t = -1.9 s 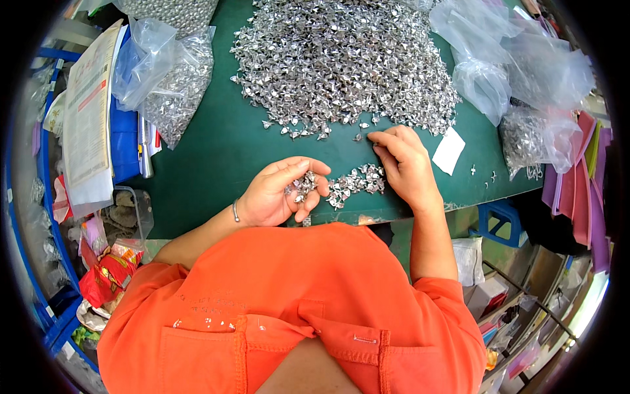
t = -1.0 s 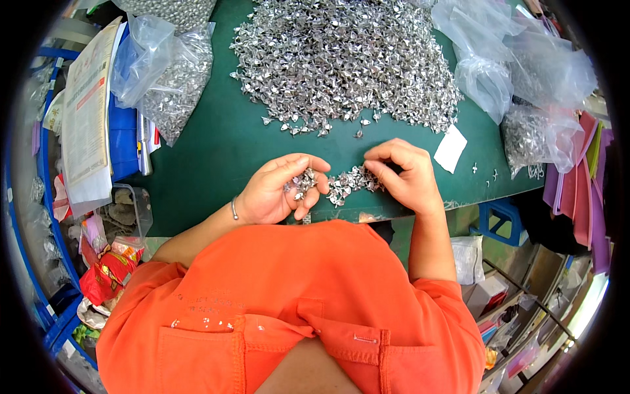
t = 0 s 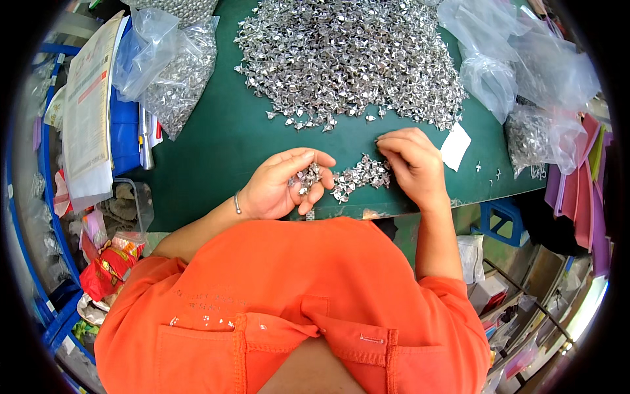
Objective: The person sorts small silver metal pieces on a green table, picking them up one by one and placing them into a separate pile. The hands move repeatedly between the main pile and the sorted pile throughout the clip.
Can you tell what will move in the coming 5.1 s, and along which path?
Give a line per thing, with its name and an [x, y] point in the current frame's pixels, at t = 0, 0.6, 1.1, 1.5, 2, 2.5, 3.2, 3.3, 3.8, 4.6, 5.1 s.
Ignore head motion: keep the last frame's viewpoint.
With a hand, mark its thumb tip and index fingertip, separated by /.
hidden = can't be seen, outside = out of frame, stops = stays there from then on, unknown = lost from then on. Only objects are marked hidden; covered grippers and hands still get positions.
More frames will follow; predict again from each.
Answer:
right hand: [386, 149]/[384, 144] [386, 143]/[390, 132] [370, 155]/[372, 148] [337, 177]/[338, 172] [377, 137]/[376, 131] [396, 130]/[395, 125] [384, 120]/[385, 115] [381, 136]/[380, 127] [385, 137]/[388, 130] [384, 135]/[388, 126] [410, 131]/[409, 125]

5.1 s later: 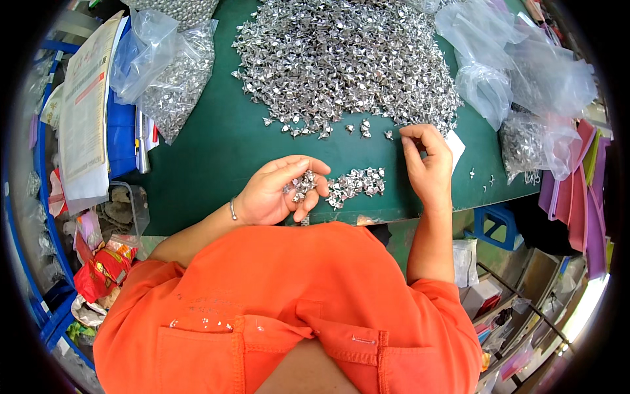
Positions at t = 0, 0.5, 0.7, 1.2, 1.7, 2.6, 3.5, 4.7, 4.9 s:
left hand: [300, 158]/[324, 171] [300, 156]/[325, 169] [300, 155]/[325, 170] [301, 155]/[325, 170] [299, 157]/[324, 171] [302, 155]/[326, 170] [305, 155]/[329, 168] [127, 19]/[132, 20] [122, 31]/[119, 24]
right hand: [404, 138]/[404, 133] [387, 141]/[389, 136] [414, 136]/[414, 131] [365, 143]/[368, 130] [419, 130]/[417, 124] [380, 144]/[377, 136] [374, 154]/[372, 149] [380, 150]/[378, 146] [370, 164]/[368, 158]

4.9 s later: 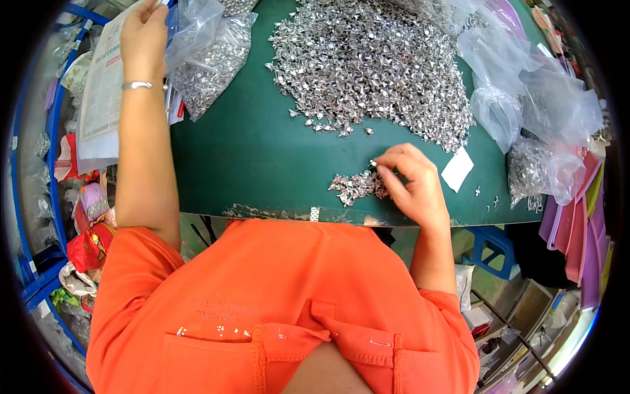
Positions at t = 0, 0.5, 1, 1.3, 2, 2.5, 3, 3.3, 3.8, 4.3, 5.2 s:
left hand: [170, 6]/outside [341, 140]/[346, 132] [327, 140]/[331, 130] [335, 155]/[342, 148] [334, 152]/[336, 146] [332, 154]/[336, 148] [331, 152]/[335, 147] [337, 160]/[338, 153] [339, 165]/[340, 155] [334, 166]/[333, 162] [318, 142]/[320, 136]
right hand: [384, 168]/[382, 163] [384, 139]/[383, 135] [376, 147]/[375, 138] [402, 136]/[400, 127] [358, 150]/[356, 145] [369, 145]/[370, 138] [364, 145]/[365, 137] [359, 145]/[360, 139] [372, 160]/[366, 153] [356, 161]/[351, 153] [382, 135]/[379, 128]

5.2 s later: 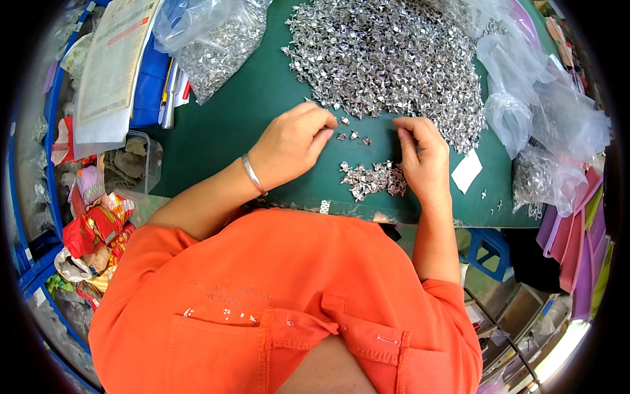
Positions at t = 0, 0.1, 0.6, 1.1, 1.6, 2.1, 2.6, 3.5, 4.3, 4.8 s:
small bunch of silver metal pieces: hidden hidden hidden hidden hidden [317, 152] [295, 124] [293, 120] stops
left hand: [331, 133]/[333, 127] [330, 133]/[332, 127] [340, 138]/[342, 131] [336, 136]/[338, 130] [339, 137]/[343, 131] [328, 118]/[342, 136] [292, 92]/[305, 114] [290, 88]/[302, 107] stops
right hand: [397, 130]/[394, 122] [383, 137]/[383, 129] [358, 139]/[362, 130] [385, 138]/[383, 130] [379, 142]/[377, 136] [353, 146]/[350, 141] [367, 144]/[364, 141] [380, 129]/[375, 118] [365, 152]/[364, 147] [355, 142]/[352, 138]

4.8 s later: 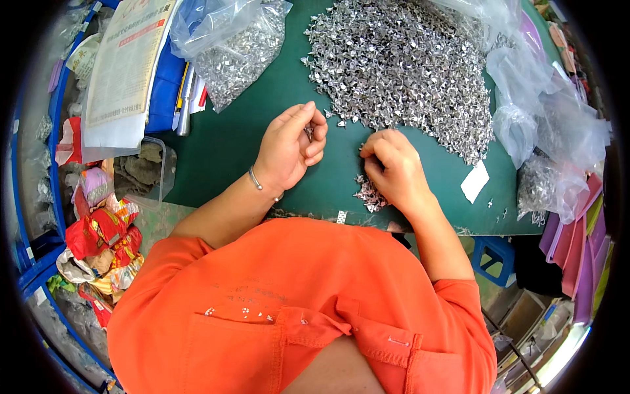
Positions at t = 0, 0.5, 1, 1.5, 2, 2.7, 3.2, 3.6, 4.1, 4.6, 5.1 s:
right hand: [370, 153]/[368, 150] [372, 160]/[373, 158] [372, 172]/[352, 158] [413, 149]/[403, 141] [395, 163]/[398, 158] [390, 172]/[394, 167] [401, 157]/[399, 153] [396, 176]/[379, 162] [410, 147]/[403, 135] [388, 157]/[390, 149] [418, 159]/[415, 150]

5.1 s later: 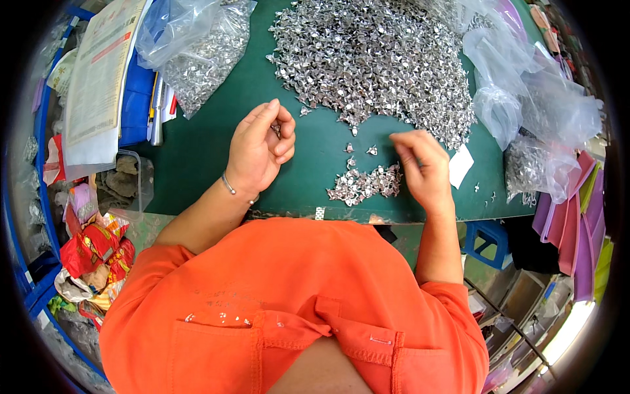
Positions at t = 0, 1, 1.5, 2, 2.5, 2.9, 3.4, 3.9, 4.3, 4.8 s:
right hand: [396, 148]/[392, 139] [377, 152]/[376, 147] [360, 161]/[365, 155] [375, 143]/[373, 135] [365, 147]/[365, 141] [366, 151]/[366, 143] [363, 137]/[343, 119] [384, 140]/[366, 126] [380, 140]/[377, 133] [384, 149]/[384, 142]

